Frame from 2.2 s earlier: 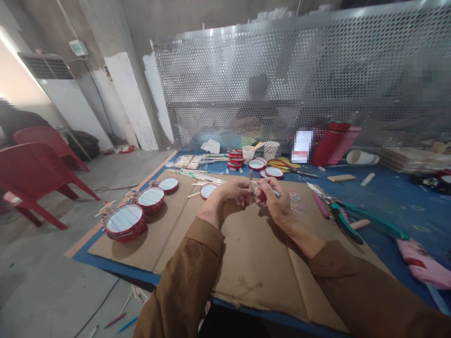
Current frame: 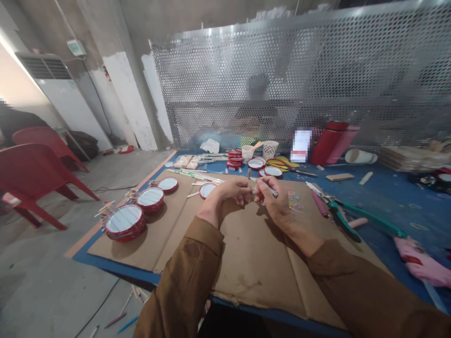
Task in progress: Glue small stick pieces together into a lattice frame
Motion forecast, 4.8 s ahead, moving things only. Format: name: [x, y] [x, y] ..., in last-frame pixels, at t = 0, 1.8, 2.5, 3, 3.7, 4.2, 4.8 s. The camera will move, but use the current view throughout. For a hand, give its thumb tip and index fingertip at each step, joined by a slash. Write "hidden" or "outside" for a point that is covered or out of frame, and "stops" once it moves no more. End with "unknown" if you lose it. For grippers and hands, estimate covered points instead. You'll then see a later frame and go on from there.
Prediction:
gray pen: [271, 192] [262, 204] stops
purple-pink pen: [319, 205] [319, 205] [295, 197] [278, 192] [280, 197] [297, 204] [297, 204]
peach pen: [357, 222] [357, 222] [357, 222] [357, 222] [357, 222] [366, 216] [377, 210]
left hand: [256, 192]/[250, 196] [261, 193]/[252, 199] [265, 196]/[253, 201] stops

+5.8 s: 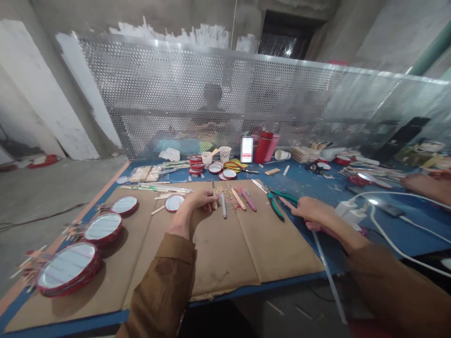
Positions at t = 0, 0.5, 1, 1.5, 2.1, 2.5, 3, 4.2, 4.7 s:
salmon pink pen: [288, 204] [260, 204] [250, 206] [251, 209] [245, 191] [240, 194] [237, 193] [230, 196] [229, 196]
right hand: [292, 210]/[297, 214] [267, 212]/[271, 217] [257, 214]/[264, 220] [248, 192]/[250, 197] [239, 187]/[239, 187] [240, 180]/[242, 182] [231, 186]/[231, 183] [218, 190]/[219, 193] [217, 189]/[217, 193]

